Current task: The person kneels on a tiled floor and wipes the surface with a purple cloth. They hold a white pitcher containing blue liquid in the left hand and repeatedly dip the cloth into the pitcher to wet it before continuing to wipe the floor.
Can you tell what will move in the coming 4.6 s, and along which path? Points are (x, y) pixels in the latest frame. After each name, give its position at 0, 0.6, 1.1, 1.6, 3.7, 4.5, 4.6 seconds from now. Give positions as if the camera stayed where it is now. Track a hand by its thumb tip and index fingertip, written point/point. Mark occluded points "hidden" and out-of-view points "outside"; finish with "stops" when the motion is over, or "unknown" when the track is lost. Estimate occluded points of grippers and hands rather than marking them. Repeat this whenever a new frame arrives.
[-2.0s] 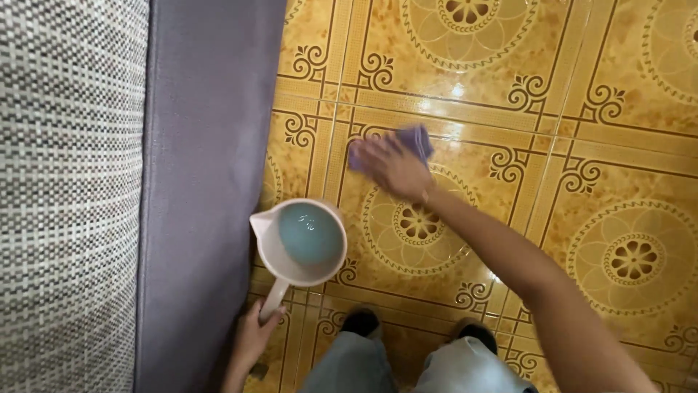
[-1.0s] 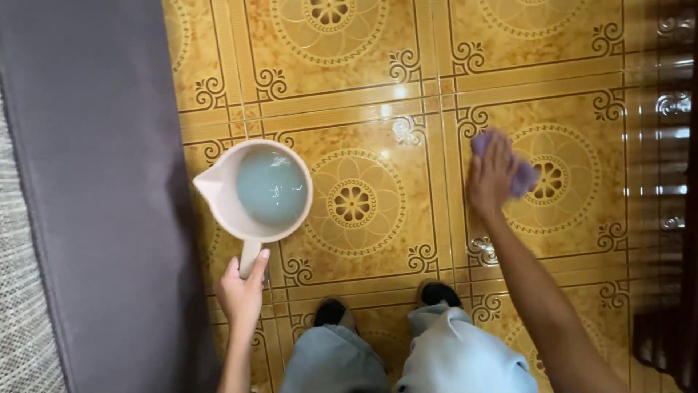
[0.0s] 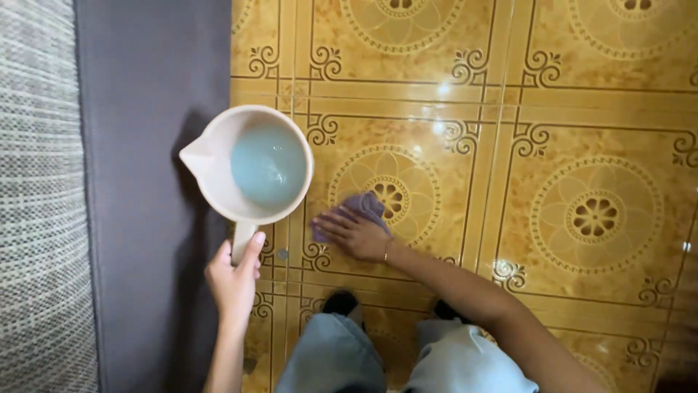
white plastic pitcher: (254, 166) (267, 171) (341, 152) (388, 131) (417, 120) (422, 140) (410, 145)
purple cloth: (353, 217) (350, 179) (578, 174) (453, 213) (510, 166) (575, 191) (505, 183)
left hand: (259, 236)/(254, 259) (264, 243)/(252, 268) (326, 218)/(312, 233) (366, 201)/(352, 209) (402, 191)/(388, 199) (401, 205)/(387, 217) (389, 211)/(374, 227)
right hand: (337, 241)/(315, 231) (332, 207)/(320, 188) (541, 162)/(560, 137) (422, 228)/(420, 202) (493, 181)/(477, 153) (570, 192)/(568, 163) (501, 182)/(517, 155)

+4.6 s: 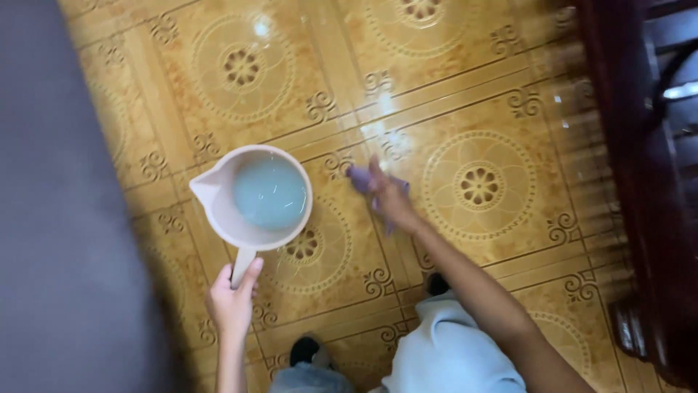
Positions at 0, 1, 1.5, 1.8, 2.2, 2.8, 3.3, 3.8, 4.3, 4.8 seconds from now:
white plastic pitcher: (257, 199) (249, 215) (247, 216) (250, 218) (247, 218) (251, 219) (248, 222) (251, 217) stops
purple cloth: (377, 190) (460, 141) (476, 145) (464, 160) (442, 168) (438, 169) (408, 180) (372, 201) (440, 164) (434, 170)
left hand: (258, 262)/(255, 279) (251, 280)/(242, 307) (250, 282)/(247, 297) (253, 284)/(248, 304) (250, 284)/(248, 302) (253, 284)/(248, 304) (250, 286)/(248, 305) (253, 282)/(251, 293) (254, 288)/(249, 295) (256, 289)/(249, 296)
right hand: (375, 190)/(375, 163) (448, 135)/(441, 137) (488, 125)/(487, 118) (492, 123)/(472, 141) (465, 143)/(468, 140) (422, 163)/(423, 163) (417, 168)/(425, 158) (358, 209)/(358, 184) (424, 176)/(426, 148) (437, 185)/(433, 177)

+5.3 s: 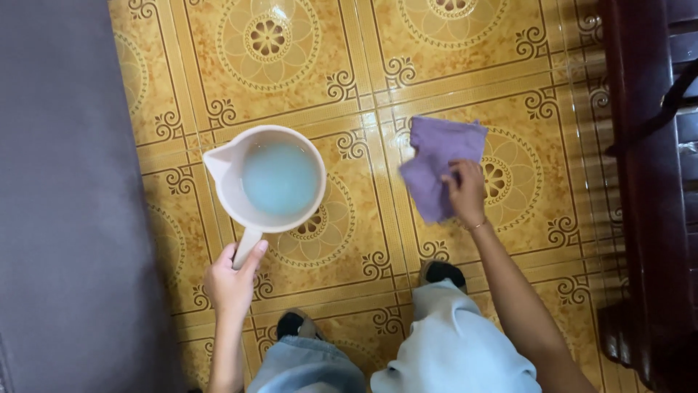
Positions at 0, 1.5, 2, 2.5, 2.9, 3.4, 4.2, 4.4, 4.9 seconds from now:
white plastic pitcher: (269, 180) (270, 184) (274, 182) (272, 184) (280, 180) (267, 178) (235, 176) stops
purple cloth: (442, 166) (440, 173) (427, 173) (432, 164) (406, 187) (468, 157) (420, 130) (373, 166) (379, 167)
left hand: (263, 248)/(254, 255) (263, 249)/(255, 264) (267, 248)/(257, 252) (265, 245)/(260, 260) (272, 241)/(264, 260) (267, 237)/(261, 246) (242, 237)/(227, 256) (271, 238)/(252, 253) (336, 231)/(338, 225)
right hand: (441, 178)/(450, 175) (518, 159)/(522, 146) (453, 173)/(448, 159) (498, 119)/(495, 106) (375, 197)/(379, 165) (430, 156)/(438, 131) (384, 140)/(382, 117) (351, 180)/(340, 159) (415, 197)/(409, 189)

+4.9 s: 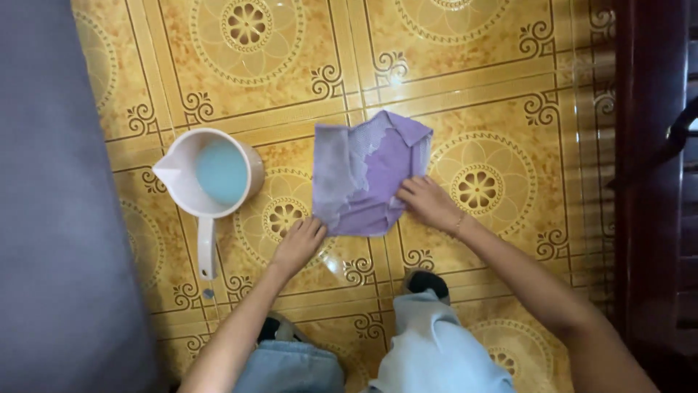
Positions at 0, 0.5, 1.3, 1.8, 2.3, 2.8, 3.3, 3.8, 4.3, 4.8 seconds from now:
purple cloth: (368, 175) (377, 42) (377, 135) (380, 133) (385, 148) (389, 159) (390, 148) (349, 160) (341, 154) (363, 186)
left hand: (320, 239)/(322, 233) (248, 32)/(245, 32) (313, 166)/(310, 162) (317, 136)/(307, 124) (322, 192)/(319, 185) (376, 139)/(386, 124) (399, 120)/(400, 115) (312, 158)/(304, 150) (302, 164)/(297, 150) (199, 215)/(173, 218)
right hand: (404, 208)/(398, 200) outside (467, 121)/(460, 118) (432, 102)/(431, 85) (471, 159)/(458, 149) (436, 177)/(455, 174) (447, 176)/(455, 176) (342, 231)/(337, 227) (332, 157)/(348, 137) (336, 204)/(335, 171)

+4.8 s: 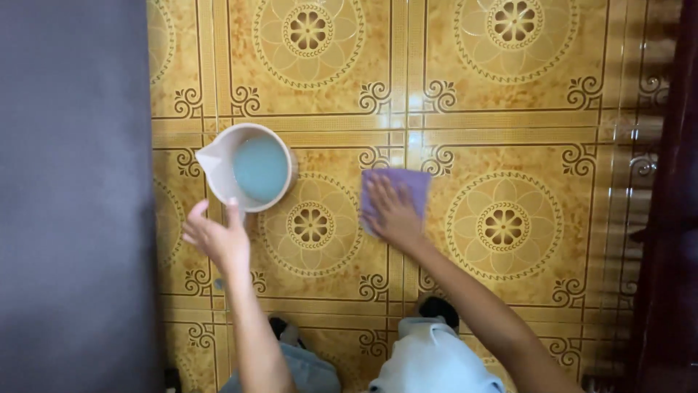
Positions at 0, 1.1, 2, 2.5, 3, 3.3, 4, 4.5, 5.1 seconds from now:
white plastic pitcher: (250, 168) (362, 128) (332, 68) (246, 73) (206, 74) (186, 79) (174, 112) (173, 119) (171, 134)
purple cloth: (395, 201) (457, 157) (330, 13) outside outside outside outside outside (400, 48)
left hand: (235, 205)/(210, 205) (348, 168)/(336, 189) (282, 78)/(247, 103) (193, 101)/(186, 136) (153, 101)/(160, 136) (148, 110)/(152, 139) (146, 143)/(153, 170) (144, 155)/(155, 182) (147, 172)/(160, 198)
right hand: (365, 213)/(369, 182) (449, 145)/(451, 133) (315, 14)/outside outside unknown

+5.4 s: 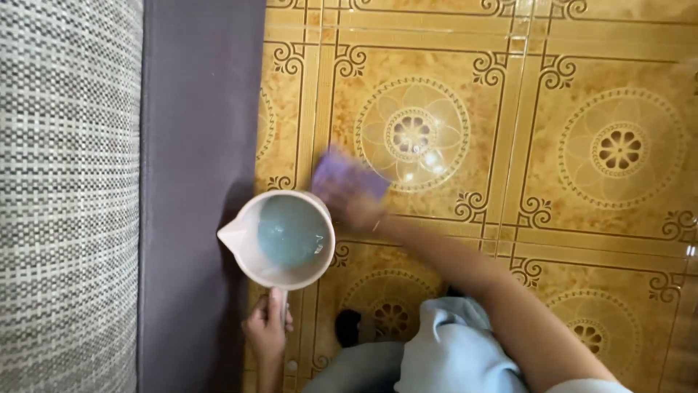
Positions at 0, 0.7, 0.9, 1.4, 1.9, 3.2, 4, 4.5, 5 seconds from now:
white plastic pitcher: (284, 240) (294, 204) (295, 187) (319, 148) (302, 60) (339, 9) outside (320, 8) (332, 16)
purple cloth: (348, 182) (342, 173) (327, 143) (626, 63) (478, 52) (542, 29) outside outside outside
left hand: (273, 292)/(286, 312) (277, 256)/(286, 278) (275, 238)/(283, 259) (290, 201)/(296, 227) (292, 120)/(312, 154) (327, 53)/(335, 84) (331, 20)/(345, 49) (319, 46)/(336, 71) (329, 53)/(346, 78)
right hand: (348, 186)/(345, 189) (335, 160)/(307, 181) (320, 161)/(296, 159) (586, 78)/(591, 78) (451, 71)/(447, 38) (527, 47)/(510, 21) outside outside outside

